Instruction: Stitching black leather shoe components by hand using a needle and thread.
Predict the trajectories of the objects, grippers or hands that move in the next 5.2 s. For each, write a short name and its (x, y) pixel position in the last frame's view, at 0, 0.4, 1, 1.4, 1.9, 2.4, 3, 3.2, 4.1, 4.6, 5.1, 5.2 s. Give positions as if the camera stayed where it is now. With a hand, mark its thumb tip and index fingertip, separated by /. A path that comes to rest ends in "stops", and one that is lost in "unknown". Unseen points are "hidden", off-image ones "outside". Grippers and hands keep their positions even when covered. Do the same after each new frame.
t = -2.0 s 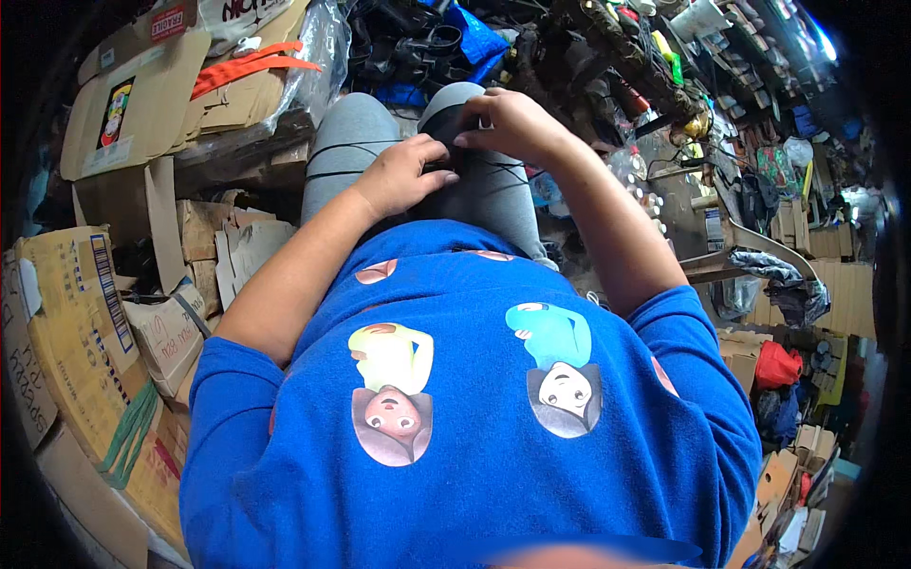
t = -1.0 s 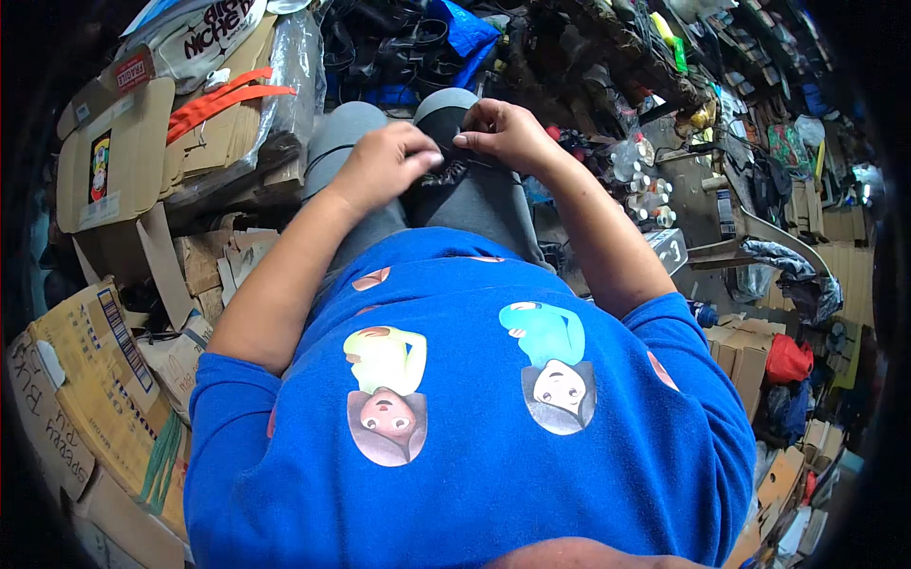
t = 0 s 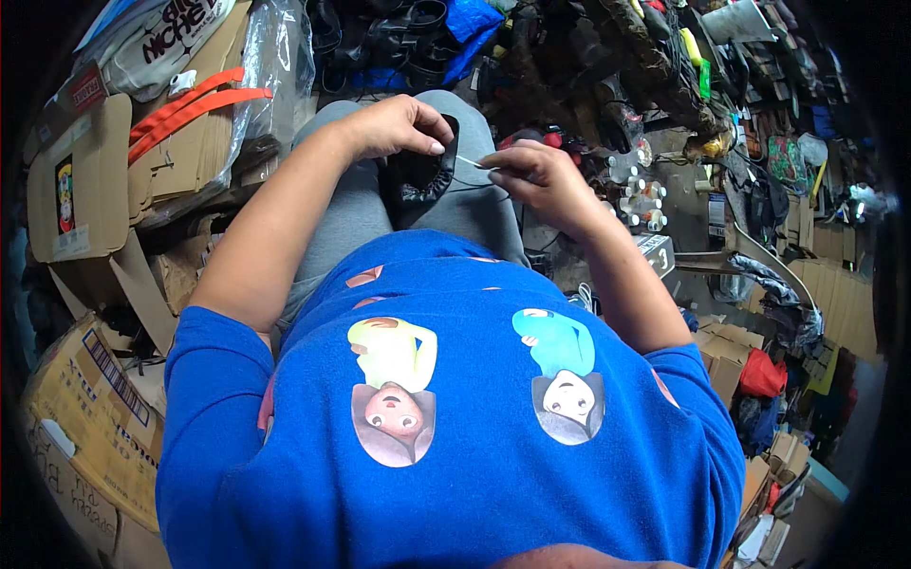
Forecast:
black leather shoe upper: (424, 172) (419, 174) (421, 176) (421, 175) (440, 159) (425, 159) (436, 159) (436, 160) (438, 159) (435, 157) (447, 160) (448, 158)
long black thread: (481, 185) (473, 181) (476, 183) (473, 183) (440, 173) (409, 152) (450, 165) (450, 166) (455, 168) (460, 163) (483, 174) (484, 171)
metal sewing needle: (471, 162) (460, 170) (456, 164) (451, 164) (454, 163) (457, 163) (457, 164) (457, 165) (442, 163) (429, 164) hidden hidden
metal sewing needle: hidden hidden hidden hidden hidden hidden (440, 164) (441, 164) (461, 168) (474, 163) hidden hidden
left hand: (441, 152)/(447, 143) (431, 157)/(451, 150) (441, 157)/(457, 150) (434, 162)/(453, 149) (410, 183)/(414, 171) (323, 168)/(357, 144) (411, 169)/(427, 159) (409, 169)/(426, 158) (423, 172)/(429, 157) (413, 169)/(407, 164) (432, 164)/(435, 159) (431, 163)/(431, 157)
right hand: (495, 181)/(486, 168) (483, 180)/(470, 167) (481, 174)/(463, 163) (465, 174)/(455, 164) (457, 148)/(466, 143) (469, 169)/(469, 152) (495, 173)/(467, 163) (490, 169)/(467, 162) (471, 173)/(463, 160) (481, 166)/(485, 162) (509, 130)/(514, 121) (507, 125)/(511, 116)

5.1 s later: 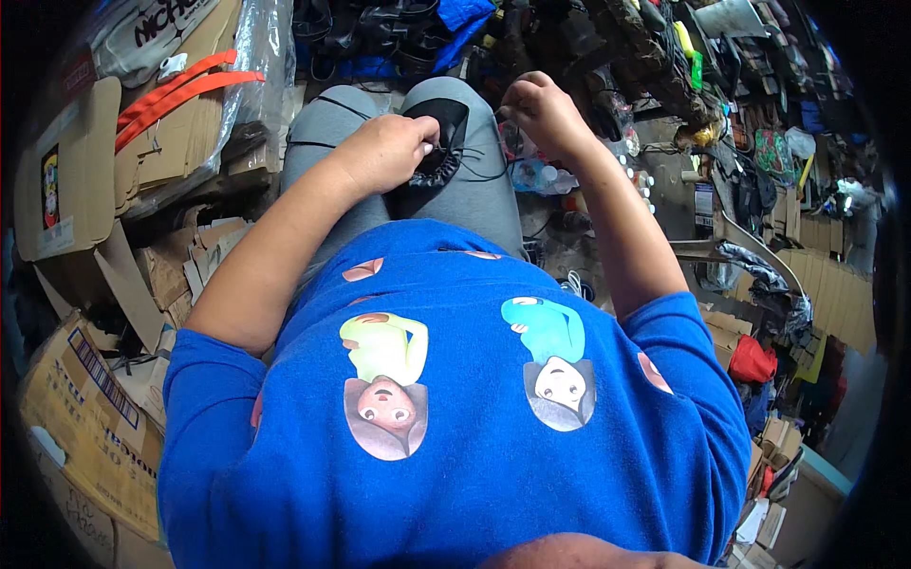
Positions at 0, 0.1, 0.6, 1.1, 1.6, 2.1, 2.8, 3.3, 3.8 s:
black leather shoe upper: (441, 145) (443, 143) (386, 168) (419, 145) (419, 148) (413, 146) (413, 146) (413, 146) (412, 157)
long black thread: (477, 159) (478, 156) (434, 144) (468, 141) (427, 143) (449, 172) (441, 149) (412, 151) (468, 145)
left hand: (427, 148)/(430, 144) (426, 147)/(426, 142) (344, 160)/(352, 150) (386, 151)/(390, 137) (383, 160)/(394, 154) (397, 144)/(399, 152) (179, 183)/(184, 160) (323, 169)/(316, 170) (422, 141)/(426, 117)
right hand: (504, 115)/(509, 107) (503, 110)/(506, 102) (530, 146)/(530, 139) (561, 26)/(526, 23) (437, 132)/(450, 127) (473, 96)/(433, 110) (611, 177)/(605, 149) (484, 149)/(492, 160) (476, 132)/(465, 124)

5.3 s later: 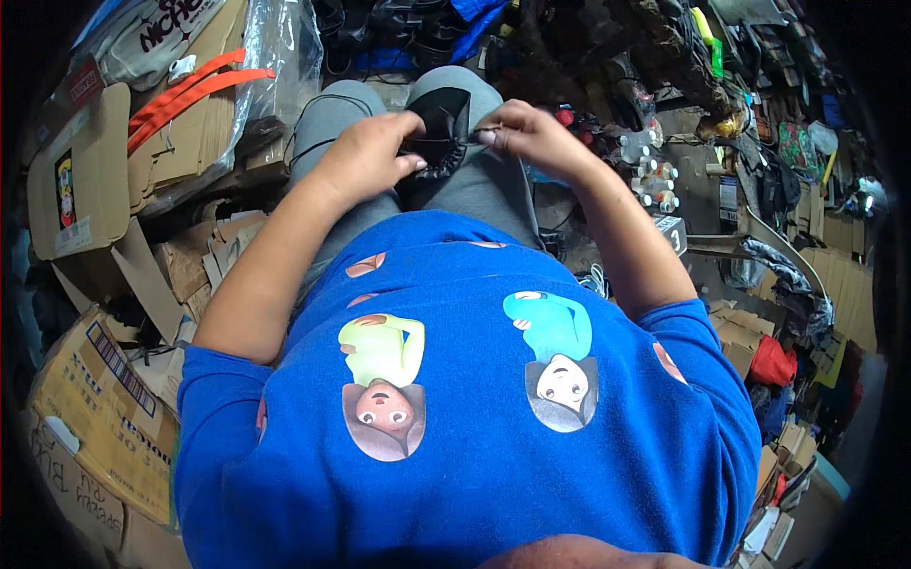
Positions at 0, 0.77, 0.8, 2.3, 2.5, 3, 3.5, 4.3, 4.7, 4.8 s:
black leather shoe upper: (438, 135) (427, 138) (427, 138) (431, 151) (431, 152) (434, 148) (431, 148) (436, 134) stops
long black thread: (455, 139) (453, 141) (461, 140) (484, 152) (483, 151) (485, 152) (484, 150) (464, 136) (445, 134) (453, 137)
metal sewing needle: (481, 131) hidden hidden (473, 142) (467, 140) (466, 136) (467, 137) (454, 134) (460, 135) (464, 137)
left hand: (417, 156)/(416, 133) (330, 86)/(342, 104) (321, 97)/(331, 107) (447, 133)/(465, 124) (443, 134)/(467, 125) (456, 128)/(468, 121) (449, 131)/(465, 119) (398, 132)/(426, 117) (405, 147)/(421, 132) (411, 144)/(429, 130)
right hand: (480, 146)/(479, 137) (556, 110)/(546, 133) (556, 122)/(543, 135) (506, 155)/(484, 138) (498, 154)/(477, 136) (491, 146)/(476, 135) (490, 144)/(479, 135) (488, 150)/(474, 137) (496, 153)/(472, 139) (501, 146)/(473, 134)

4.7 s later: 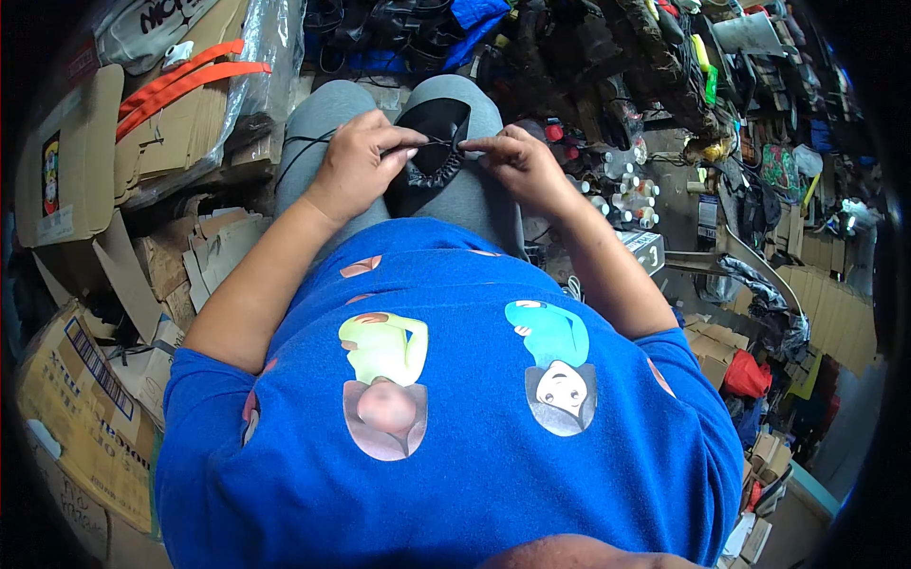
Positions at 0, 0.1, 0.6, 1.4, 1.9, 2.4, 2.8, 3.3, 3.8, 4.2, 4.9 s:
long black thread: (441, 144) (449, 147) (449, 146) (455, 147) (459, 145) (483, 156) (481, 150) (444, 144) (344, 131) (417, 150) (464, 149)
metal sewing needle: (437, 142) (443, 146) (443, 144) (464, 147) (465, 144) hidden hidden hidden hidden hidden hidden
metal sewing needle: (455, 145) (459, 147) (458, 146) (434, 146) (439, 147) hidden hidden hidden hidden hidden hidden
left hand: (400, 153)/(417, 140) (407, 151)/(426, 138) (405, 151)/(429, 139) (420, 153)/(431, 137) (424, 152)/(418, 144) (420, 145)/(425, 139) (421, 146)/(424, 145) (298, 169)/(305, 163) (411, 198)/(401, 198) (28, 242)/(25, 231) (352, 153)/(344, 153)
right hand: (489, 166)/(467, 150) (495, 159)/(468, 146) (502, 152)/(467, 142) (474, 157)/(462, 140) (479, 145)/(482, 141) (512, 164)/(514, 162) (495, 129)/(497, 122) (523, 137)/(521, 138) (451, 139)/(446, 140) (686, 200)/(693, 196) (478, 142)/(491, 160)

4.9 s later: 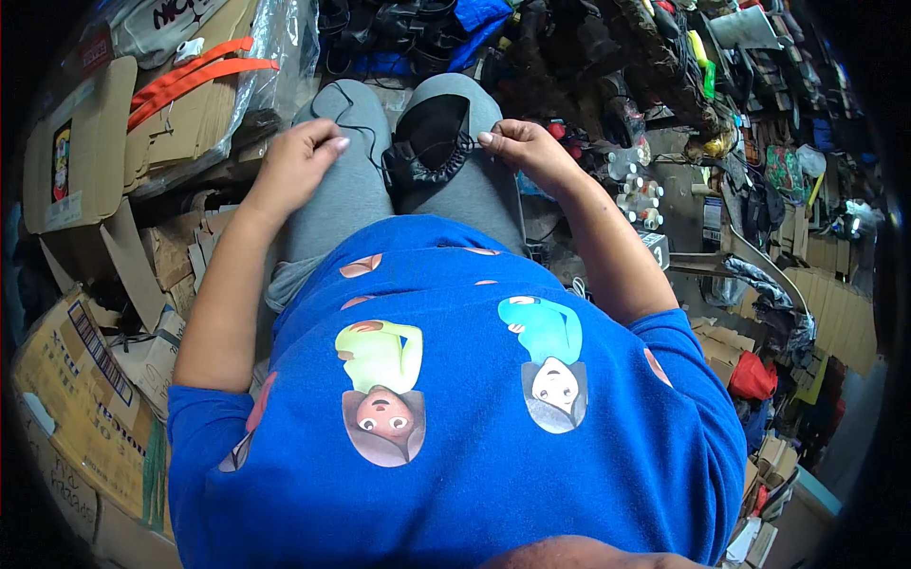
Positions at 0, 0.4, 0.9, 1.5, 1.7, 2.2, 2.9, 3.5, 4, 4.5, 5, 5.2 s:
black leather shoe upper: (428, 142) (435, 139) (419, 142) (427, 155) (425, 156) (425, 159) (440, 141) (424, 140) (424, 140) (442, 146) (426, 161) (428, 166)
long black thread: (463, 144) (457, 142) (415, 140) (466, 139) (474, 148) (336, 84) (477, 157) (447, 138) (486, 146) (331, 104) stops
left hand: (353, 148)/(346, 148) (426, 149)/(416, 145) (331, 119)/(335, 93) (448, 142)/(446, 131) (447, 144)/(451, 134) (438, 150)/(454, 139) (429, 153)/(426, 135) (353, 61)/(358, 92) (213, 100)/(234, 74) (421, 191)/(429, 167) (448, 136)/(453, 114) (460, 146)/(455, 130)
right hand: (477, 137)/(491, 155) (465, 136)/(483, 153) (525, 131)/(505, 110) (477, 139)/(470, 132) (471, 153)/(467, 140) (481, 155)/(466, 146) (475, 167)/(477, 149) (544, 94)/(540, 129) (555, 154)/(553, 120) (463, 124)/(483, 121) (459, 150)/(476, 157) (475, 172)/(492, 177)

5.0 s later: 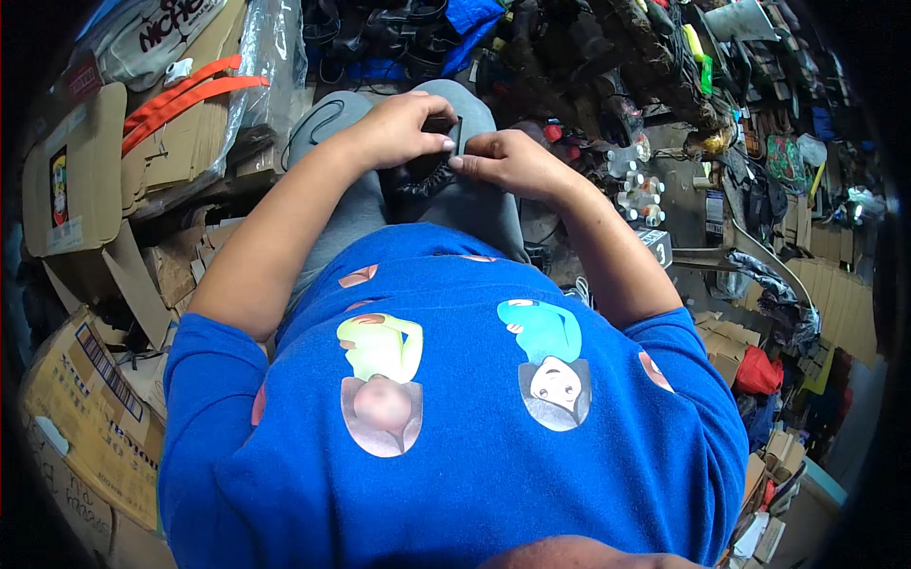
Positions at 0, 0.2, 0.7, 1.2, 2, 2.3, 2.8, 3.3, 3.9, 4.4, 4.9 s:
long black thread: (323, 118) (323, 118) (472, 180) (471, 176) (471, 174) (465, 171) (473, 170) (468, 167) (467, 167) (471, 170) (449, 157)
metal sewing needle: hidden hidden (475, 165) (465, 163) (462, 164) (456, 160) (461, 157) (457, 156) (456, 154) (461, 156) (443, 152)
left hand: (446, 144)/(450, 121) (457, 153)/(453, 137) (446, 147)/(455, 141) (435, 150)/(456, 145) (443, 146)/(459, 144) (447, 146)/(461, 144) (444, 151)/(459, 144) (442, 148)/(457, 138) (445, 149)/(460, 141) (442, 149)/(460, 139) (389, 125)/(417, 114)
right hand: (456, 159)/(474, 164) (473, 180)/(490, 184) (497, 177)/(487, 166) (492, 169)/(478, 159) (480, 182)/(473, 166) (479, 176)/(469, 163) (477, 162)/(466, 157) (480, 168)/(468, 155) (475, 167)/(462, 156) (476, 160)/(465, 156) (474, 170)/(462, 155)

